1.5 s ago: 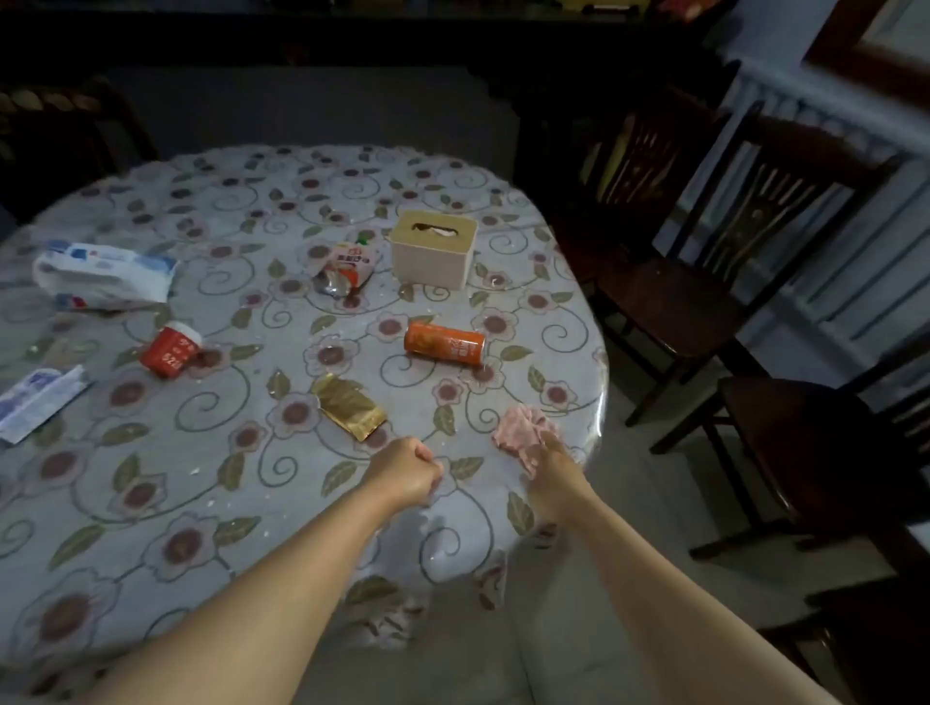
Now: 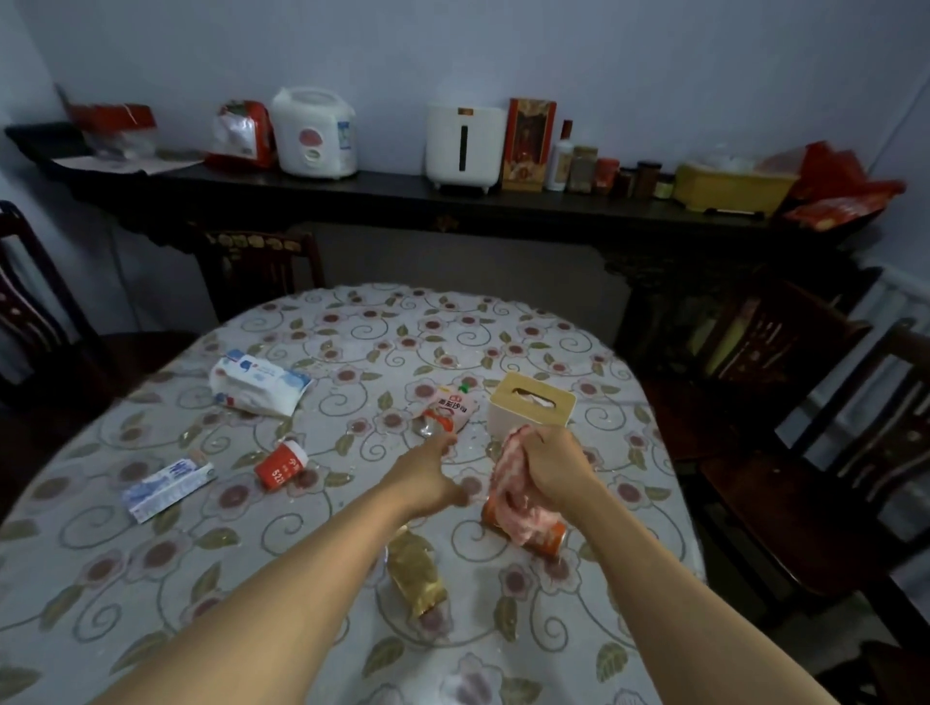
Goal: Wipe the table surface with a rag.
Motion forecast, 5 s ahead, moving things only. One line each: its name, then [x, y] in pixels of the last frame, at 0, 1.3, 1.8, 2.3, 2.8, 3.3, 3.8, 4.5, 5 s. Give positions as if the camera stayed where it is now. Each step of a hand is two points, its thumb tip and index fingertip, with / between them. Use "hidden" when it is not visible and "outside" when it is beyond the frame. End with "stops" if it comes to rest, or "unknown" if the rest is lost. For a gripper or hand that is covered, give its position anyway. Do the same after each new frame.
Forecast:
pink checked rag: [514, 487] [650, 404] [643, 421] [562, 471] [592, 437] [620, 409] [528, 425] [507, 439] [557, 372]
white tissue box with wooden lid: [529, 408] [538, 396] [528, 409] [521, 405] [477, 375] [502, 354] [487, 353] [478, 348] [438, 345]
left hand: [467, 493]/[459, 434] [573, 430]/[561, 396] [541, 434]/[545, 409] [532, 422]/[543, 402] [496, 398]/[500, 369] [519, 375]/[521, 347] [508, 373]/[506, 347] [496, 366]/[496, 343] [457, 359]/[454, 337]
right hand: [529, 433]/[520, 459] [672, 400]/[670, 388] [651, 419]/[645, 420] [578, 481]/[563, 464] [604, 444]/[594, 429] [622, 417]/[620, 399] [533, 428]/[523, 420] [516, 442]/[500, 436] [563, 380]/[559, 362]

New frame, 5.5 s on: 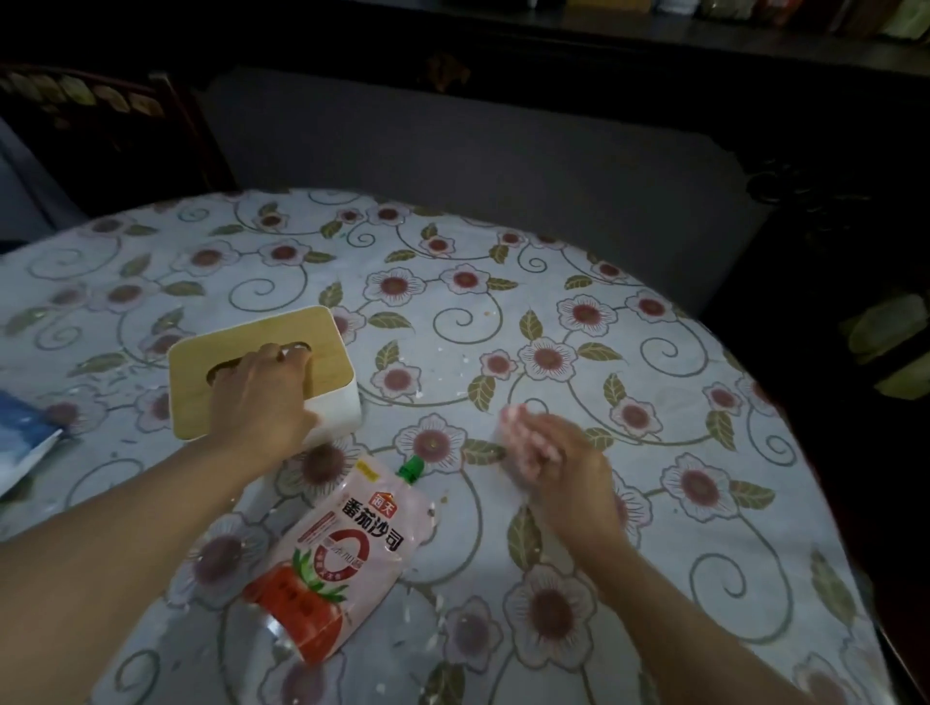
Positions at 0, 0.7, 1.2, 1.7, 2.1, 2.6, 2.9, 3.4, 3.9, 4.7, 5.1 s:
pink checked rag: [523, 442] [531, 337] [471, 330] [480, 626] [532, 466] [706, 599] [691, 506] outside outside outside outside
left hand: [323, 412]/[301, 363] [421, 397]/[422, 382] [417, 381]/[425, 369] [418, 454]/[442, 421] [443, 507]/[456, 484] [511, 622]/[554, 565] [549, 615]/[565, 557] outside/[588, 686] outside outside/[375, 692] outside/[318, 704]
right hand: [532, 441]/[510, 412] [540, 345]/[539, 330] [480, 324]/[468, 314] [512, 597]/[457, 594] [558, 490]/[530, 445] [723, 617]/[695, 578] [711, 524]/[688, 484] outside outside outside/[704, 703] outside

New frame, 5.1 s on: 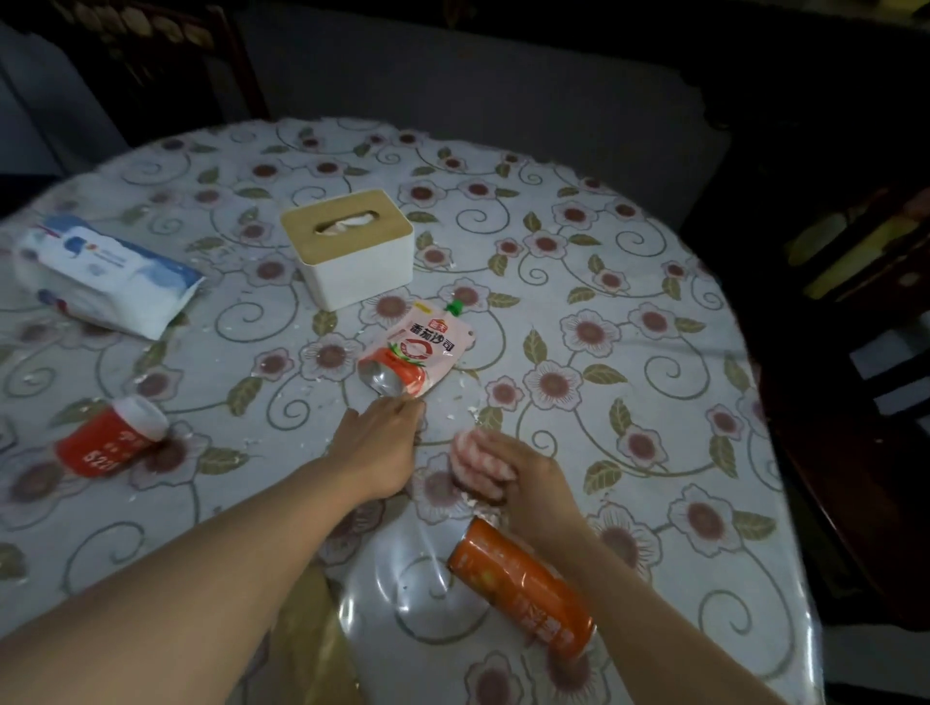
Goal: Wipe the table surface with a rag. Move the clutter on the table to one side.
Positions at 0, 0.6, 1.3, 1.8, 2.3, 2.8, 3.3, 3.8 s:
pink checked rag: [477, 465] [517, 344] [460, 373] [458, 327] [443, 305] [352, 440] [385, 454] [385, 454]
ketchup pouch with green cap: [417, 349] [425, 348] [353, 337] [290, 306] [297, 291] [272, 311] [314, 327] [311, 354]
left hand: [397, 442]/[422, 403] [413, 354]/[379, 338] [328, 327]/[321, 328] [255, 299]/[250, 302] [265, 284]/[258, 289] [233, 301]/[228, 304] [236, 318]/[237, 316] [163, 440]/[132, 370]
right hand: [503, 467]/[481, 433] [519, 358]/[516, 335] [468, 396]/[457, 354] [456, 332]/[447, 310] [447, 305]/[443, 290] [361, 433]/[338, 422] [304, 309]/[307, 313] [288, 344]/[286, 313]

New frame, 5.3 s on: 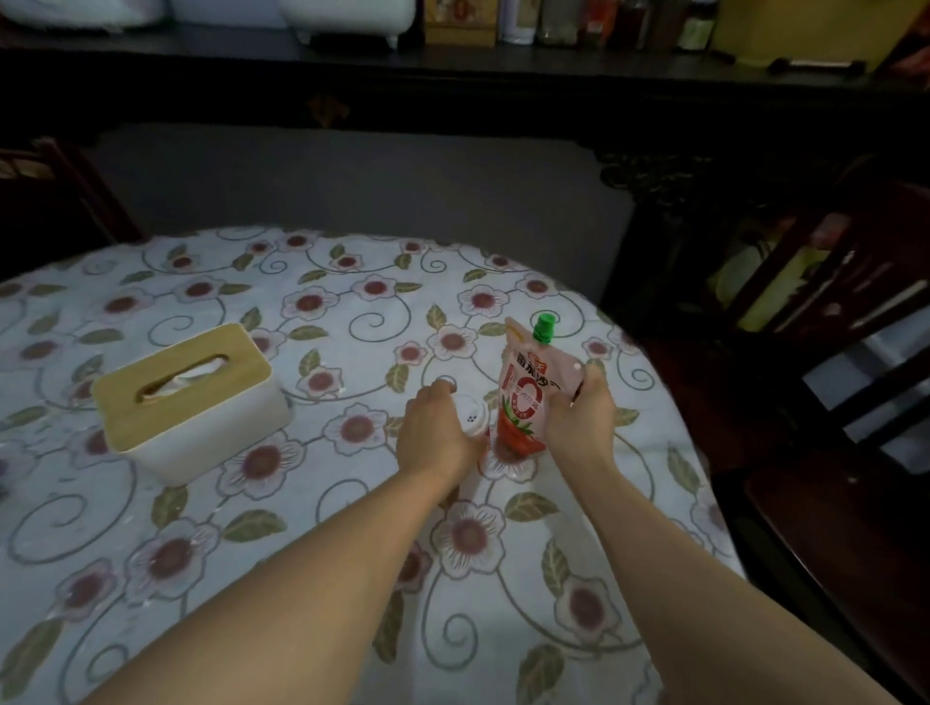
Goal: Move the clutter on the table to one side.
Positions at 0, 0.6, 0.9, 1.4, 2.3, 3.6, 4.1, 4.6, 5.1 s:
white tissue box with wooden lid: [192, 401] [192, 401] [192, 401] [172, 401] [87, 439] [297, 462] [235, 462] [342, 481] [642, 525]
blue and white wet wipes pack: outside outside outside outside outside outside outside [14, 582] [423, 565]
left hand: [486, 430]/[450, 380] [451, 459]/[416, 386] [318, 458]/[296, 391] [105, 487]/[84, 428] outside outside/[0, 471] outside [32, 597]/outside [444, 589]/[415, 506]
right hand: [562, 391]/[561, 377] [536, 441]/[572, 412] [386, 439]/[393, 394] [194, 432]/[165, 376] [67, 489]/[41, 440] [226, 561]/[222, 501] [108, 598]/[127, 521] [284, 594]/[266, 529] [636, 602]/[624, 529]

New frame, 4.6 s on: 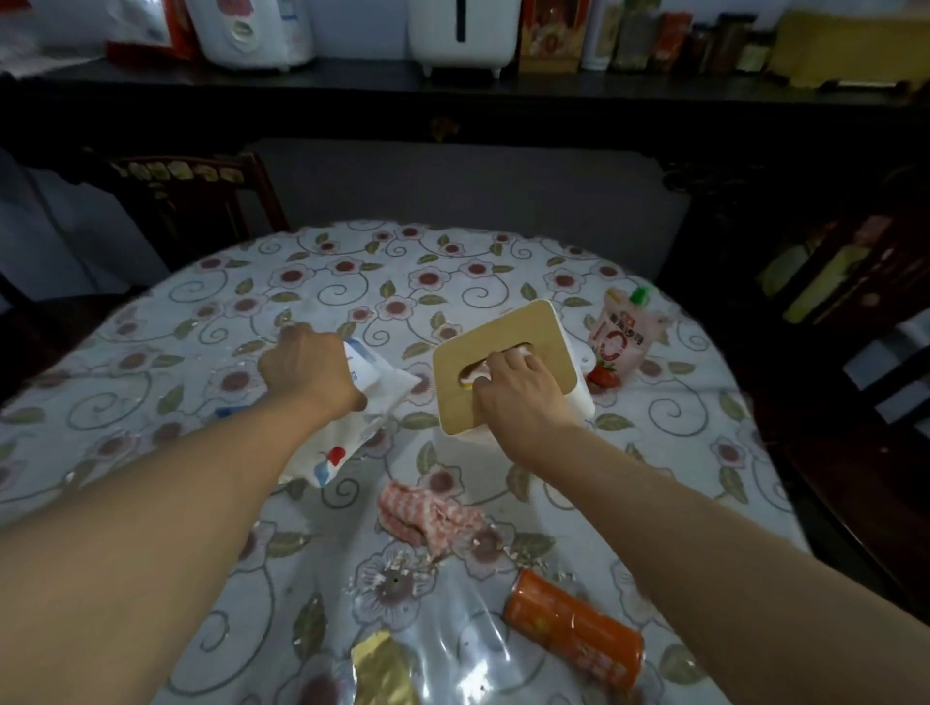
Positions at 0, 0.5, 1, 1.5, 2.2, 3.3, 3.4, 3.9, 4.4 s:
white tissue box with wooden lid: [511, 369] [709, 420] [727, 418] [727, 424] [721, 430] stops
blue and white wet wipes pack: [334, 410] [551, 436] [589, 426] [593, 420] [583, 421] stops
orange drink can: [574, 628] [574, 628] [574, 628] [574, 628] [561, 618] [641, 459] [641, 461] [650, 456] [650, 456]
left hand: [365, 406]/[328, 355] [576, 436]/[551, 393] [617, 424]/[592, 380] [594, 434]/[568, 378] [497, 534]/[480, 477] [493, 480]/[475, 437] [485, 481]/[468, 438] [362, 549]/[351, 491] [134, 599]/[118, 530]
right hand: [504, 409]/[485, 381] [702, 445]/[693, 407] [714, 427]/[719, 402] [680, 463]/[700, 408] [561, 651]/[579, 573] [640, 469]/[664, 405] [639, 469]/[663, 397] [473, 551]/[497, 472] [261, 618]/[284, 546]

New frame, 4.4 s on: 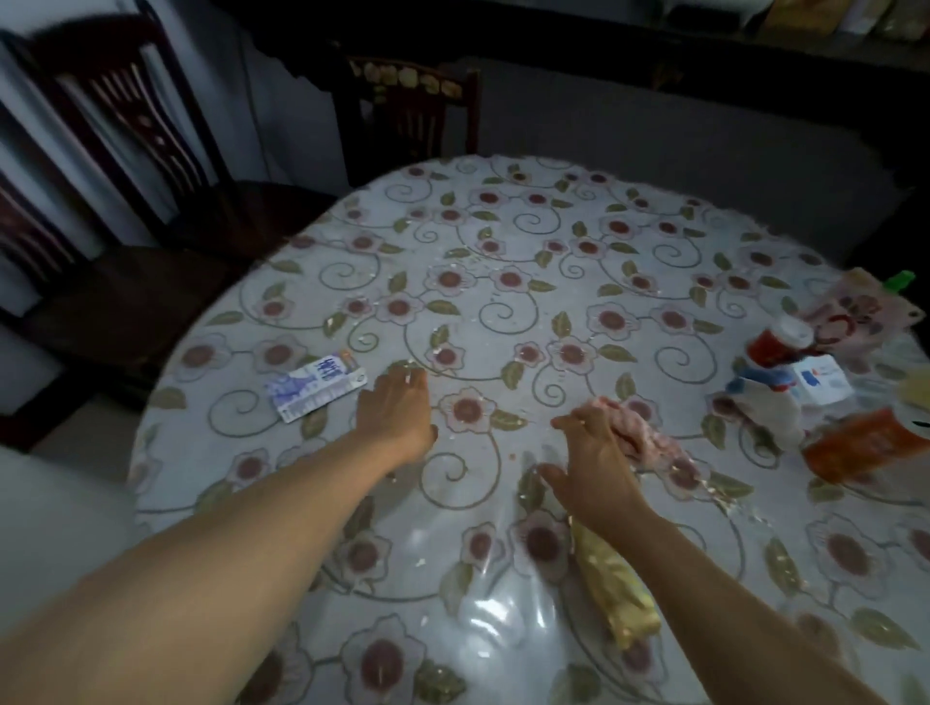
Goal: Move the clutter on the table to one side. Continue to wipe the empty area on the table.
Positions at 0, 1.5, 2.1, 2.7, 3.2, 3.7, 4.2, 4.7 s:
pink checked rag: [639, 436] [639, 436] [639, 436] [622, 416] [683, 334] [710, 279] [593, 324] [666, 258]
blue and white milk carton: [317, 385] [735, 398] [769, 337] [775, 346] stops
left hand: [435, 421]/[418, 366] [752, 415]/[748, 367] [681, 374]/[679, 321] [596, 367]/[609, 339] [583, 317]/[601, 287] [593, 289]/[605, 261] [582, 285]/[603, 264] [549, 267]/[559, 245]
right hand: [540, 464]/[554, 416] [791, 382]/[785, 376] [806, 330]/[812, 305] [606, 430]/[607, 411] [691, 334]/[691, 330] [713, 292]/[714, 277] [607, 331]/[600, 330] [666, 272]/[665, 256]

